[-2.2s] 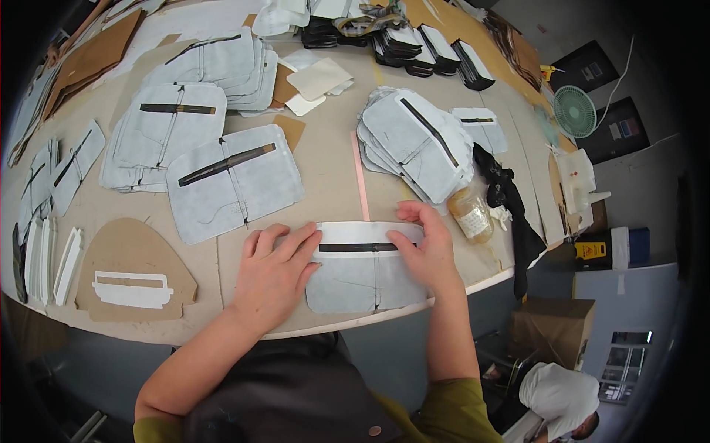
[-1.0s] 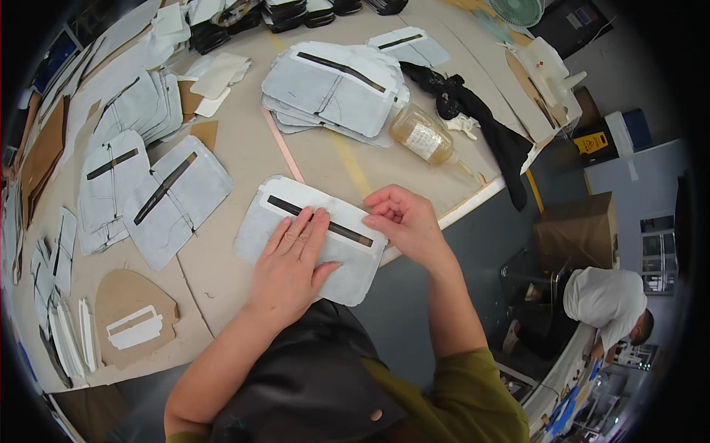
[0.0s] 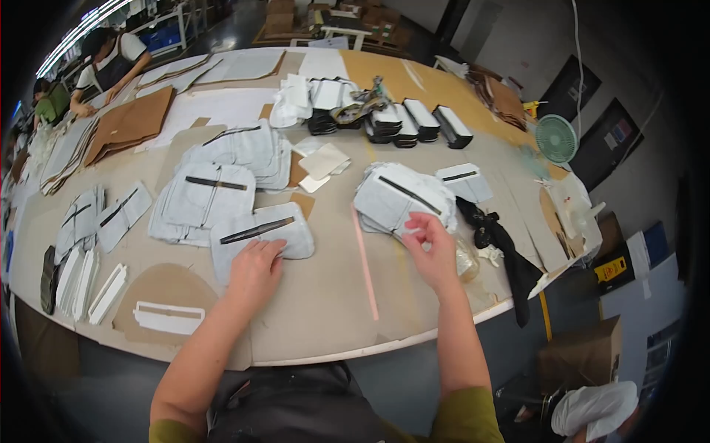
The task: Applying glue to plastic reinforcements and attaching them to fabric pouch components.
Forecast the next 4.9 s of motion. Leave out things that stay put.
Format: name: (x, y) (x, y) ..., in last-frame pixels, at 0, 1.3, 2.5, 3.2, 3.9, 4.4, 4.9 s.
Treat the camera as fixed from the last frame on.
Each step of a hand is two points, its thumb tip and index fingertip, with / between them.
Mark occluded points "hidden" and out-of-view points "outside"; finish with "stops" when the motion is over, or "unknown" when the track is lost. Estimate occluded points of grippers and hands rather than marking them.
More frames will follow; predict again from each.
gray fabric pouch panel with slot: (262, 239) (374, 305) (329, 306) stops
glue squeeze bottle: (465, 262) (465, 262) (472, 260) (199, 201) (122, 240) (121, 243) (135, 250)
left hand: (279, 264)/(281, 244) (351, 332)/(352, 292) (310, 343)/(308, 327) (172, 340)/(165, 326) stops
right hand: (410, 236)/(416, 218) (386, 299)/(385, 272) (473, 268)/(482, 239) (212, 206)/(223, 176) (121, 255)/(129, 228) (120, 258)/(128, 231) (135, 267)/(140, 240)

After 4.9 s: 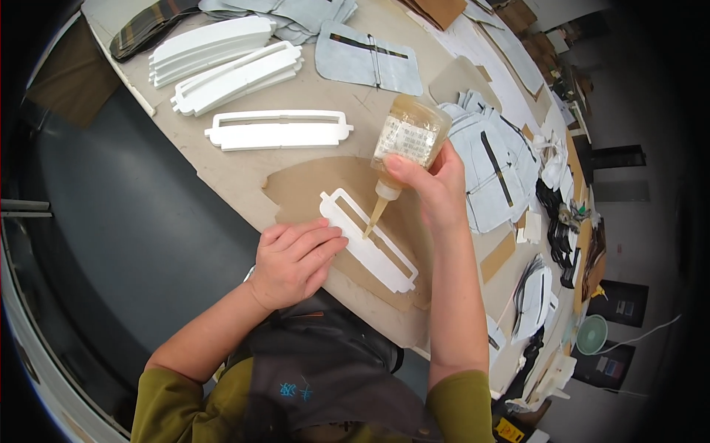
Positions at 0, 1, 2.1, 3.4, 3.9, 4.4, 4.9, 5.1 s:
glue squeeze bottle: (407, 142) (518, 216) (432, 144) (486, 212) (490, 250) (450, 172) (408, 151) (408, 160)
left hand: (324, 257)/(342, 241) (331, 253)/(345, 236) (337, 244)/(350, 231) (327, 237)/(340, 227) (326, 235)/(341, 222) (313, 218)/(340, 195) stops
right hand: (391, 160)/(405, 129) (535, 231)/(499, 193) (394, 163)/(421, 138) (452, 226)/(472, 195) (484, 249)/(479, 229) (430, 181)/(447, 149) (380, 165)/(410, 135) (382, 173)/(410, 142)

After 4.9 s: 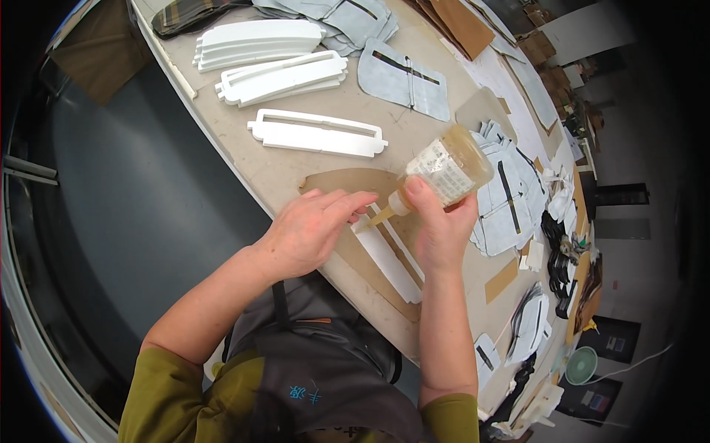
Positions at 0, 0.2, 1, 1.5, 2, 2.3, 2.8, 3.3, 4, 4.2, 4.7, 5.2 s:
glue squeeze bottle: (446, 171) (444, 178) (455, 219) (528, 306) (495, 373) (506, 378) stops
white slotted plastic reinforcement: (388, 254) (389, 254) (388, 252) (353, 235) (348, 219) (376, 249) (388, 253) (383, 250) (395, 228) (285, 78) (533, 283) (480, 371)
left hand: (337, 221)/(372, 198) (339, 220)/(370, 200) (339, 214)/(362, 198) (310, 193)/(328, 171) (322, 183)/(335, 170) (355, 251)/(369, 241) (388, 297)/(403, 291) (381, 289)/(395, 285) (389, 235)/(395, 230) (266, 58)/(275, 52) (523, 289)/(529, 286) (487, 373)/(484, 367)
right hand: (414, 180)/(441, 157) (415, 188)/(439, 163) (434, 235)/(451, 205) (534, 314)/(524, 296) (486, 380)/(504, 375) (505, 376)/(519, 372) (415, 329)/(420, 327) (403, 317)/(413, 314) (397, 311)/(405, 303) (396, 308)/(401, 301) (457, 327)/(468, 327) (485, 383)/(497, 373)

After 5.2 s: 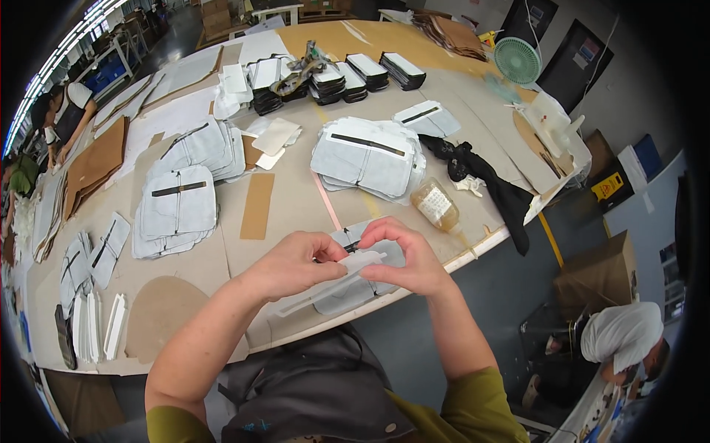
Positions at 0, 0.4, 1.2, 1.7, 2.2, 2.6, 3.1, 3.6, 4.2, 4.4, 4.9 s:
gray fabric pouch panel with slot: (355, 277) (355, 277) (355, 277) (355, 277) (355, 277) (355, 277) (357, 266) stops
white slotted plastic reinforcement: (331, 281) (351, 248) (365, 244) (359, 246) (355, 247) stops
left hand: (342, 271)/(337, 269) (325, 259)/(320, 231) (309, 258)/(308, 261) (306, 260)/(302, 265) (303, 260)/(302, 270) (306, 261)/(303, 269) (300, 264)/(297, 269) unknown
right hand: (365, 274)/(365, 248) (383, 248)/(388, 241) (411, 231)/(406, 225) (397, 230)/(395, 224) (390, 232)/(393, 229) (390, 233)/(395, 229) (387, 232)/(393, 230) (385, 232)/(391, 231) (398, 228)/(402, 228) stops

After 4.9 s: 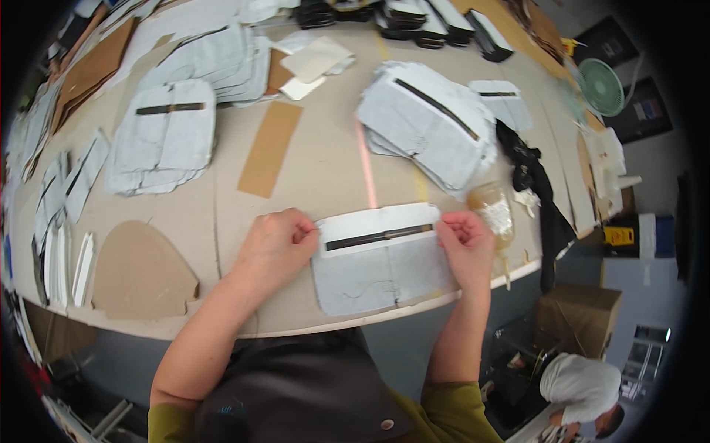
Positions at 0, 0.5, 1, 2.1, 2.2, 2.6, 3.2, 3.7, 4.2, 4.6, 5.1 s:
white slotted plastic reinforcement: (378, 230) (377, 229) (377, 227) (365, 226) (365, 224) (369, 223) (367, 223) (364, 225) (371, 223) (367, 226) (373, 224)
left hand: (310, 232)/(304, 238) (313, 233)/(307, 239) (312, 232)/(304, 237) (259, 220)/(258, 222) (271, 222)/(272, 221) (388, 241)/(404, 217) (395, 245)/(410, 222) (392, 247)/(406, 225) (359, 278)/(368, 248) (370, 288)/(374, 247) (374, 289)/(374, 246)
right hand: (436, 224)/(440, 220) (437, 224)/(441, 221) (437, 223)/(440, 221) (427, 223)/(428, 218) (428, 223)/(429, 218) (428, 224)/(429, 218) (430, 225)/(443, 207) (427, 225)/(436, 213) (420, 231)/(428, 210) (393, 213)/(392, 201) (413, 209)/(414, 189)

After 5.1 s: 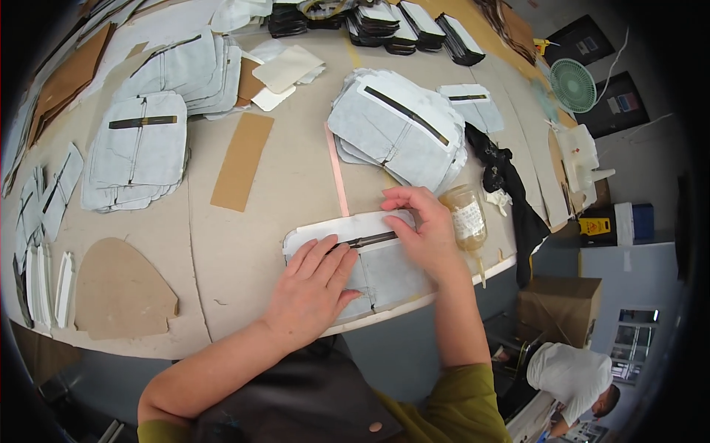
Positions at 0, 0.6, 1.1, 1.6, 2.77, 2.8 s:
left hand: (354, 297)/(351, 254) (353, 298)/(350, 253) (339, 282)/(335, 236) (296, 257)/(301, 215) (328, 273)/(327, 260) (328, 273)/(327, 260)
right hand: (388, 216)/(389, 196) (386, 216)/(385, 205) (356, 232)/(359, 215) (353, 238)/(362, 217) (370, 256)/(372, 250) (369, 256)/(372, 249)

